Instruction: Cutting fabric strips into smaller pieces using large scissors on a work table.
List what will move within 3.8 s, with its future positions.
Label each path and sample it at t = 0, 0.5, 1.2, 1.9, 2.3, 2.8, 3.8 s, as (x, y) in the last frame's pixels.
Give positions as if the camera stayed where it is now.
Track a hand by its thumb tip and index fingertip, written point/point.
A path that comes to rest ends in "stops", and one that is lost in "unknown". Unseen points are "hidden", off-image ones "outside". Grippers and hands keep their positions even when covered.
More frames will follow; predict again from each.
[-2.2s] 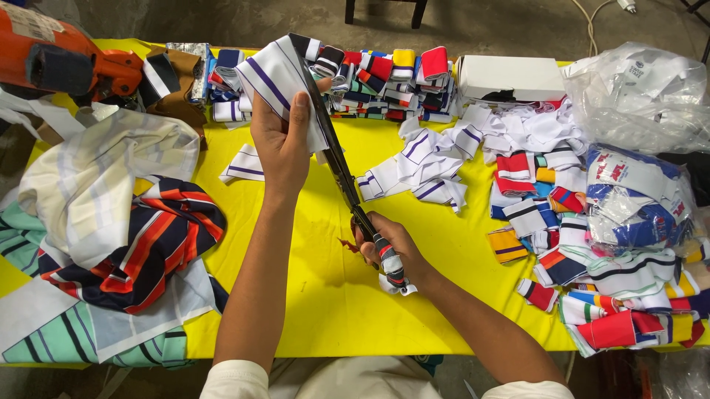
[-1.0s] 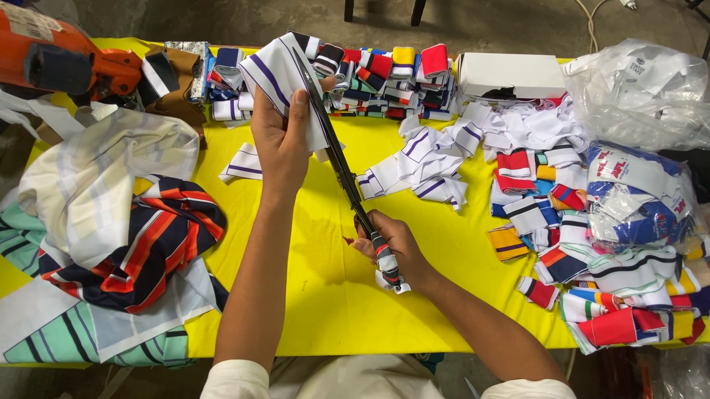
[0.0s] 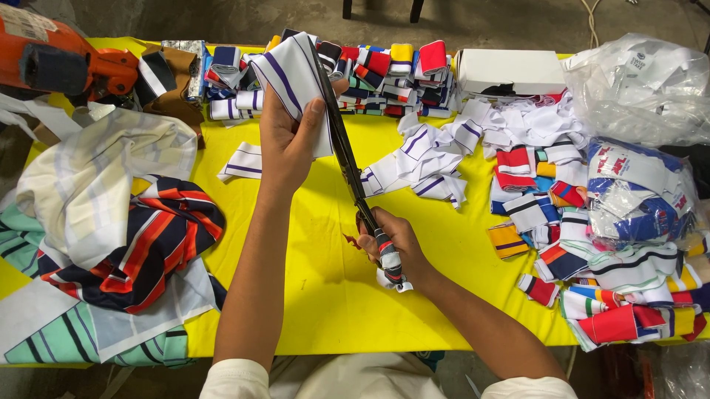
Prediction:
large black scissors with cloth-wrapped handle: (353, 180) (355, 174) (383, 169) (345, 189) (329, 205) (343, 193) (347, 185)
white fabric strip with purple stripes: (293, 81) (284, 92) (297, 136) (251, 103) (237, 94) (273, 88) (285, 88)
left hand: (320, 101)/(302, 66) (282, 85)/(281, 70) (303, 109)/(303, 124) (233, 81)/(242, 78) (231, 84)/(227, 70) (282, 94)/(268, 74) (298, 102)/(271, 69)
right hand: (359, 235)/(364, 238) (366, 228)/(358, 218) (372, 206)/(364, 211) (368, 246)/(355, 238) (352, 258)/(347, 252) (360, 246)/(351, 242) (355, 241)/(362, 242)

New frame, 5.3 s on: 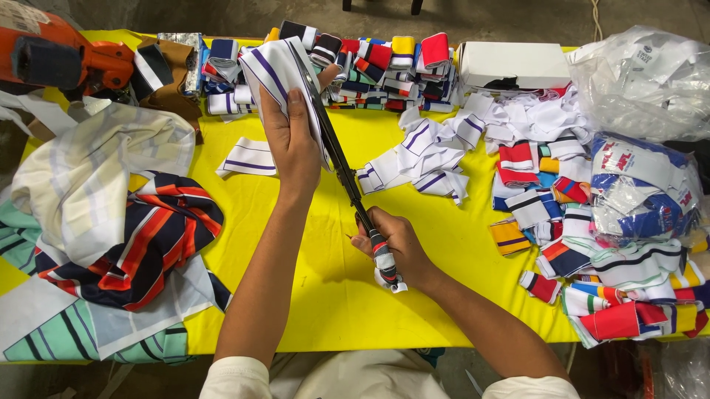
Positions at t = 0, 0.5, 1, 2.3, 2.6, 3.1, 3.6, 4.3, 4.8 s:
large black scissors with cloth-wrapped handle: (347, 182) (347, 182) (358, 183) (396, 183) (373, 188) (348, 211) (351, 209) (356, 205) (370, 194)
white fabric strip with purple stripes: (282, 82) (279, 79) (268, 81) (262, 109) (277, 108) (261, 100) (274, 93) (289, 91) (331, 105)
left hand: (299, 94)/(264, 61) (296, 93)/(264, 57) (268, 86)/(243, 69) (253, 75)/(263, 89) (272, 80)/(277, 81) (255, 76)/(252, 73) (292, 82)/(273, 71) (285, 86)/(288, 70) (324, 104)/(326, 97)
right hand: (352, 238)/(362, 239) (356, 239)/(358, 242) (370, 203)/(362, 228) (408, 216)/(388, 218) (392, 257)/(373, 237) (368, 252)/(365, 263) (366, 259)/(358, 255) (373, 233)/(363, 244) (367, 248)/(372, 250)

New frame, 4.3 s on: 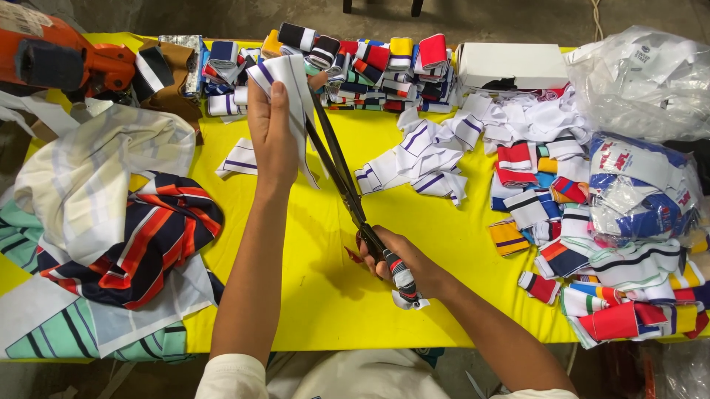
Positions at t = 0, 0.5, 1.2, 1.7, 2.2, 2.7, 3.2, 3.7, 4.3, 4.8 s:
large black scissors with cloth-wrapped handle: (353, 204) (366, 193) (356, 192) (356, 190) (355, 187) (359, 187) (360, 187) (361, 190) (365, 196) (394, 225)
white fabric strip with purple stripes: (285, 91) (327, 105) (315, 104) (321, 114) (315, 102) (317, 102) (316, 102) (315, 102) (304, 96) (246, 94)
left hand: (281, 86)/(284, 70) (320, 103)/(322, 97) (304, 99)/(304, 80) (305, 99)/(320, 116) (303, 100)/(324, 104) (301, 103)/(322, 97) (299, 102)/(315, 93) (296, 102)/(311, 93) (284, 94)/(305, 93) (244, 80)/(253, 61)
right hand: (370, 232)/(360, 243) (363, 246)/(368, 249) (366, 253)/(362, 250) (363, 253)/(363, 248) (358, 234)/(356, 240) (363, 249)/(363, 247) (367, 248)/(369, 249) (365, 246)/(370, 249) (367, 253)/(367, 246) (426, 271)/(430, 224)

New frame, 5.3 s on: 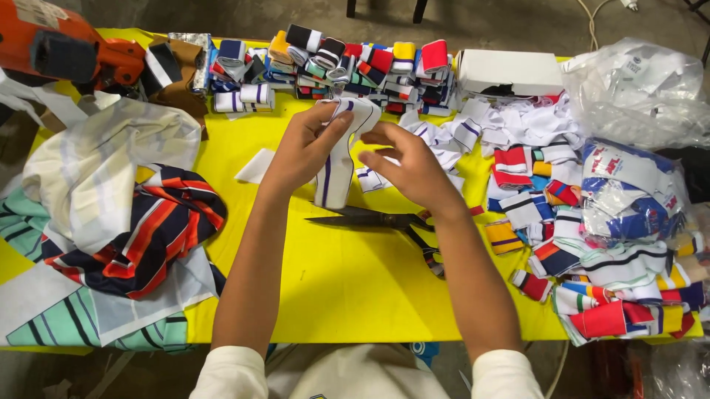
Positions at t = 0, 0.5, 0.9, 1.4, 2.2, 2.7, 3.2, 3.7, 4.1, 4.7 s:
large black scissors with cloth-wrapped handle: (394, 219) (394, 219) (394, 219) (391, 220) (394, 213) (373, 173) (359, 183) (352, 188) (358, 184) (356, 184)
white fabric strip with purple stripes: (342, 135) (348, 122) (296, 123) (293, 159) (300, 160) (308, 152) (288, 124) (283, 111) (305, 112) (307, 114)
thin white fabric offcut: hidden (372, 120) (360, 114) (346, 147) (349, 151) (337, 151) (345, 143) (348, 141) (360, 142) (368, 139)
left hand: (350, 118)/(360, 106) (340, 109)/(353, 119) (270, 85)/(281, 100) (281, 128)/(289, 126) (305, 140)/(304, 132) (308, 130)/(308, 123) (288, 117)/(275, 99) (292, 111)/(277, 89) (328, 135)/(314, 100) (319, 110)/(318, 105)
right hand: (357, 156)/(357, 136) (376, 132)/(372, 132) (405, 133)/(396, 140) (444, 252)/(434, 221) (444, 228)/(437, 222) (397, 221)/(378, 215) (377, 224)/(376, 235) (371, 236)/(372, 240) (375, 231)/(371, 232) (371, 234)/(366, 233)

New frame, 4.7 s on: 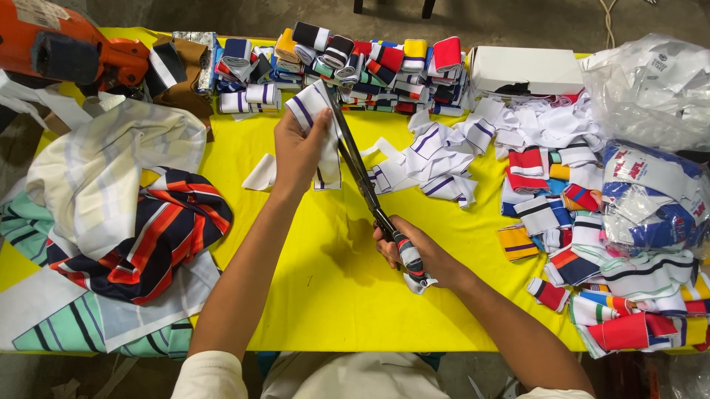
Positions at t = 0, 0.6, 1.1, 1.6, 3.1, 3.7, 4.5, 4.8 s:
large black scissors with cloth-wrapped handle: (367, 191) (371, 183) (373, 182) (373, 185) (393, 177) (361, 164) (358, 174) (362, 173)
white fabric strip with purple stripes: (316, 116) (329, 130) (326, 121) (328, 116) (348, 107) (326, 111) (324, 104) (322, 104)
cream cloth with pale stripes: (109, 163) (109, 163) (109, 163) (109, 163) (190, 194) (177, 195) stops
navy and orange striped cloth: (151, 237) (151, 237) (151, 237) (151, 237) (192, 272) (140, 279) stops
left hand: (329, 113)/(327, 107) (344, 131)/(328, 116) (347, 128)/(325, 105) (335, 100)/(326, 93) (249, 231)/(235, 196) (307, 96)/(323, 106) (320, 72)/(328, 93) (314, 73)/(329, 92)
right hand: (382, 242)/(377, 240) (387, 232)/(379, 235) (385, 236)/(384, 233) (379, 246)/(380, 233) (416, 239)/(389, 228) (373, 221)/(367, 215) (367, 235)/(366, 224) (366, 237)/(368, 222)

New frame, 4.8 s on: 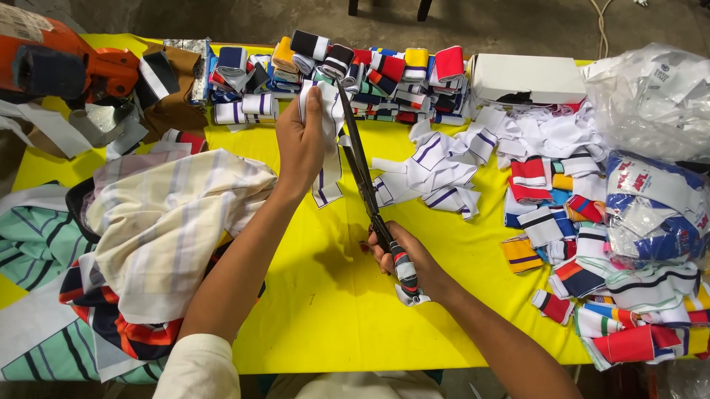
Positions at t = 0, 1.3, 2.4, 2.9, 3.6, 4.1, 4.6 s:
white fabric strip with purple stripes: (325, 122) (321, 104) (313, 100) (312, 100) (312, 99) (324, 100) (333, 117)
left hand: (317, 91)/(332, 109) (347, 107)/(349, 116) (315, 102)/(335, 98) (315, 104)/(333, 96) (315, 100)/(332, 100) (334, 95)/(336, 94) (343, 102)/(340, 108)
right hand: (371, 257)/(372, 241) (374, 254)/(373, 241) (372, 257)/(370, 250) (371, 257)/(373, 255) (371, 256)/(373, 258) (380, 262)/(379, 252) (375, 261)/(373, 247)

